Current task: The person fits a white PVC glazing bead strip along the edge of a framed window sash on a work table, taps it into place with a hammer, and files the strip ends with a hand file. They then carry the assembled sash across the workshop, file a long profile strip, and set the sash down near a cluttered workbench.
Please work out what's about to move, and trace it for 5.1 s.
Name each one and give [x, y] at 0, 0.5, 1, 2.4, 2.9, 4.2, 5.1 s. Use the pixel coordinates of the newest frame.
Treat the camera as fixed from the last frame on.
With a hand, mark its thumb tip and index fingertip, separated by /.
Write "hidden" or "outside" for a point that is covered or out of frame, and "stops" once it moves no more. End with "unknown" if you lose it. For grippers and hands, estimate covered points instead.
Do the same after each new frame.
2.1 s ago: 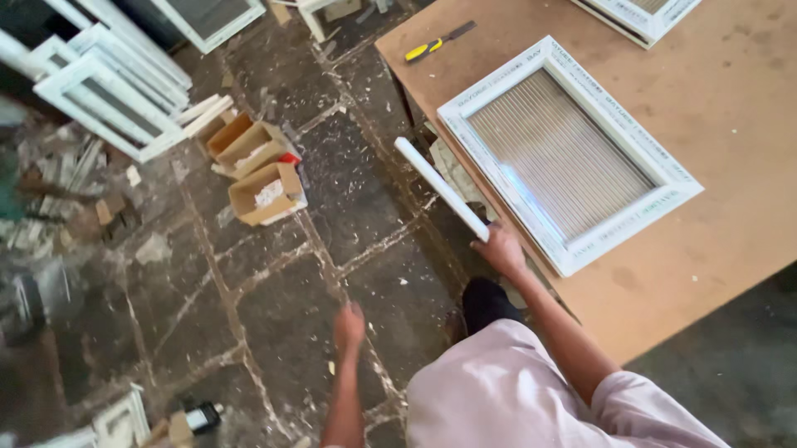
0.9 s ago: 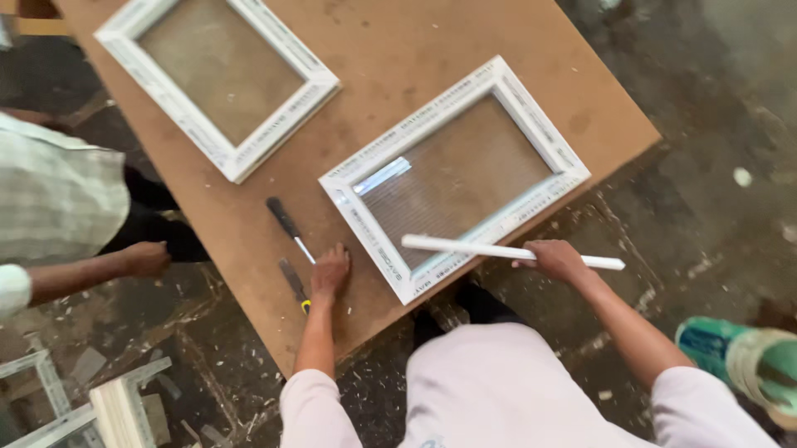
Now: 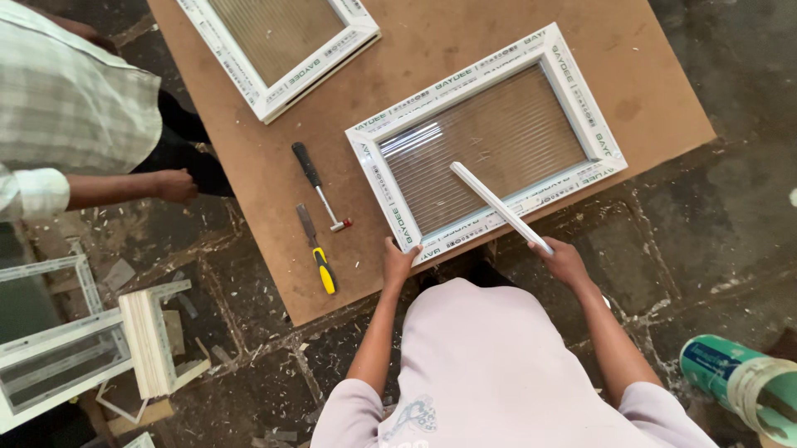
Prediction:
white PVC glazing bead strip: [526, 231] [557, 210] [517, 181] [504, 187] [507, 181] [507, 160] [515, 141]
left hand: [424, 241]/[397, 233] [429, 264]/[416, 258] [451, 249]/[451, 231] [470, 254]/[469, 237] [490, 203]/[501, 202] [511, 179]/[504, 176] [538, 149]/[531, 145]
right hand: [530, 242]/[533, 245] [562, 215]/[557, 202] [522, 183]/[510, 174] [503, 197]/[498, 169] [519, 179]/[513, 154] [517, 151]/[523, 139] [520, 145]/[522, 142]

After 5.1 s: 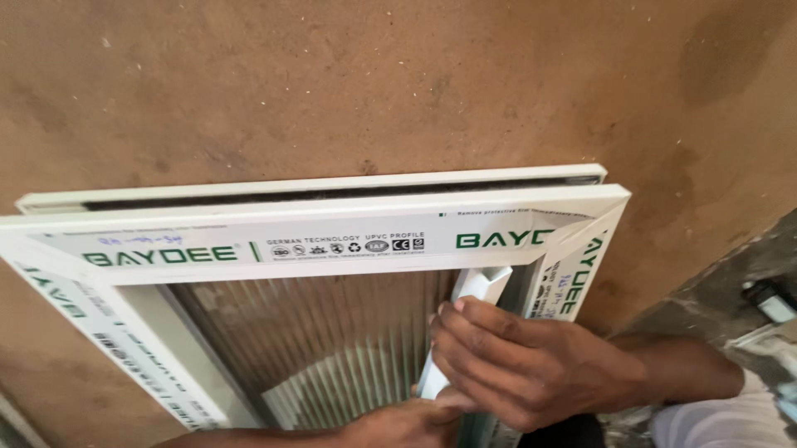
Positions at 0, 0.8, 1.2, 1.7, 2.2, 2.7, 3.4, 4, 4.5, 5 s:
white PVC glazing bead strip: [432, 386] [456, 376] [455, 376] [457, 381] [459, 378] [450, 309] [452, 255] [446, 363] [409, 374] [440, 364]
small hammer with black grip and red tip: outside outside outside outside outside outside outside outside outside [497, 394]
left hand: [496, 358]/[472, 332] [465, 390]/[455, 370] [451, 419]/[440, 403] [466, 384]/[469, 361] [463, 416]/[455, 402] [451, 379]/[448, 360] [526, 434]/[513, 423] [648, 446]/[650, 438] outside [496, 397]/[407, 402]
right hand: [450, 388]/[449, 338] [473, 368]/[475, 339] [501, 371]/[468, 343] [505, 371]/[471, 342] [474, 383]/[462, 343] [466, 303]/[478, 261] [515, 262]/[517, 220] [402, 427]/[382, 427] unknown

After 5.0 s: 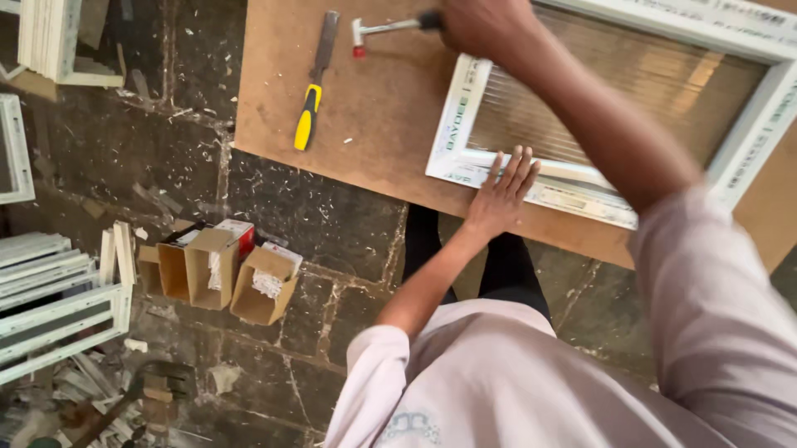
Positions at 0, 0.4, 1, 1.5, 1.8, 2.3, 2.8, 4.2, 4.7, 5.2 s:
white PVC glazing bead strip: [573, 172] [565, 171] [569, 172] [572, 174] [569, 179] [571, 186] [567, 184] stops
small hammer with black grip and red tip: [561, 208] [635, 275] [672, 280] [675, 282] [710, 276] [723, 260] [725, 263] [668, 274] [620, 260] [594, 246]
left hand: [528, 216]/[539, 162] [573, 211]/[570, 152] [577, 211]/[576, 159] [587, 211]/[589, 160] [597, 217]/[592, 175] [603, 220]/[598, 185] [599, 222]/[601, 185] [592, 218]/[592, 187] [514, 195]/[522, 158] [474, 192]/[429, 149]

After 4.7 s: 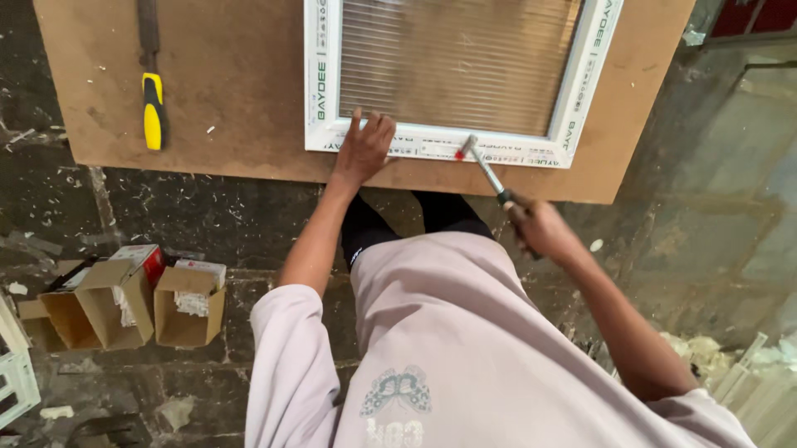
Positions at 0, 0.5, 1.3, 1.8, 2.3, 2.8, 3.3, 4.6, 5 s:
white window sash with ribbed glass: [457, 52] [457, 52] [457, 52] [464, 61] [479, 68] [460, 65] [419, 64] [371, 92] [371, 92]
small hammer with black grip and red tip: [501, 192] [476, 184] [391, 161] [522, 135] [613, 84] [609, 89] stops
hand file with yellow and black handle: [151, 73] [151, 73] [151, 73] [151, 73] [151, 73] [151, 73] [151, 73] [163, 70] [301, 51]
left hand: [401, 153]/[397, 114] [361, 158]/[303, 123] [349, 156]/[306, 112] [332, 140]/[310, 136] [400, 122]/[397, 137] [397, 123]/[395, 134] [350, 47]/[315, 59] [174, 65]/[159, 68] [263, 33]/[262, 37]
right hand: [508, 199]/[508, 184] [482, 191]/[481, 177] [399, 185]/[405, 153] [515, 159]/[521, 155] [598, 96]/[624, 84] [569, 86]/[577, 81] [478, 159]/[476, 162] [363, 141]/[369, 113] [327, 97]/[328, 69]

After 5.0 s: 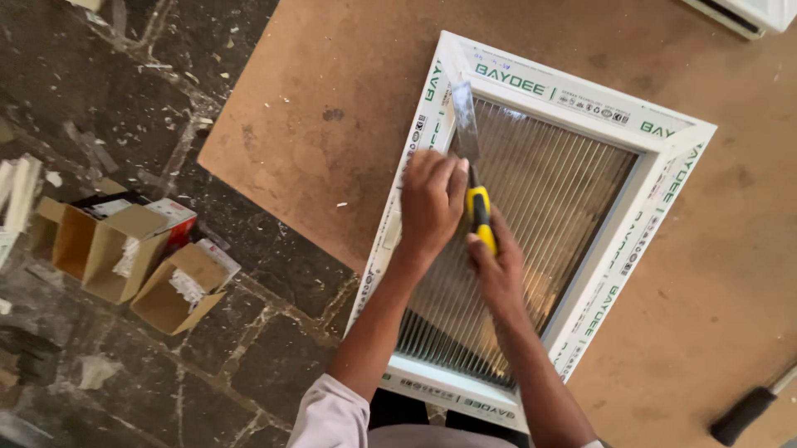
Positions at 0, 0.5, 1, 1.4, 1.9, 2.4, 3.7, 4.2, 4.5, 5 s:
hand file with yellow and black handle: [474, 180] [507, 168] [520, 158] [514, 161] [510, 162] [494, 166] [563, 84] [562, 87] [571, 87] [572, 86]
left hand: [461, 160]/[454, 158] [479, 108]/[420, 74] [470, 103]/[418, 73] [480, 111]/[419, 74] [477, 109]/[420, 76] [464, 104]/[418, 80] [514, 105]/[431, 82] [601, 131]/[602, 40] [606, 112]/[576, 79] [601, 107]/[572, 83]
right hand: [471, 234]/[484, 204] [526, 208]/[527, 182] [532, 200]/[555, 173] [531, 199]/[537, 167] [527, 207]/[531, 171] [500, 210]/[509, 175] [605, 104]/[590, 73] [598, 111]/[604, 79] [608, 105]/[615, 72] [609, 106]/[612, 75]

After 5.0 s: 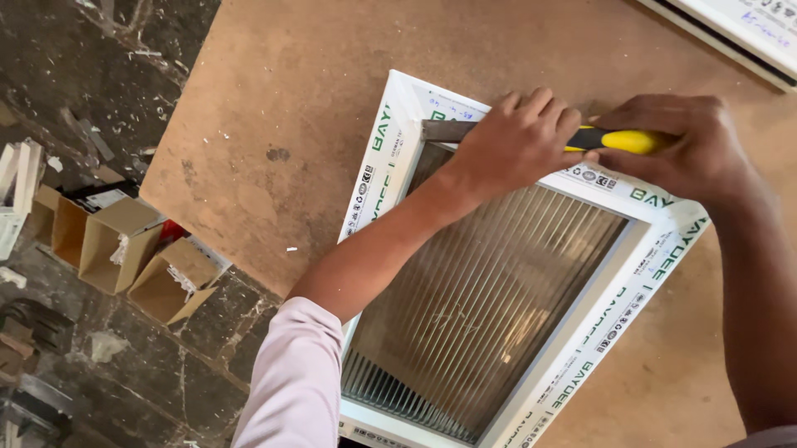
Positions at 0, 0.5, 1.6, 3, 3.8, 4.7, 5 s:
small hammer with black grip and red tip: hidden hidden [698, 438] [659, 298] [676, 326] [673, 324] [653, 306]
hand file with yellow and black handle: [554, 136] [554, 140] [533, 132] [548, 146] [542, 140] [535, 144] [529, 144]
left hand: [590, 159]/[558, 128] [584, 165]/[555, 128] [556, 156]/[534, 118] [564, 169]/[551, 129] [563, 166]/[554, 129] [555, 168]/[553, 122] [545, 171]/[551, 119]
right hand: [601, 158]/[607, 122] [592, 161]/[594, 124] [708, 440]/[689, 427] [639, 313]/[676, 284] [652, 344]/[688, 317] [650, 348]/[685, 316] [637, 325]/[640, 299]

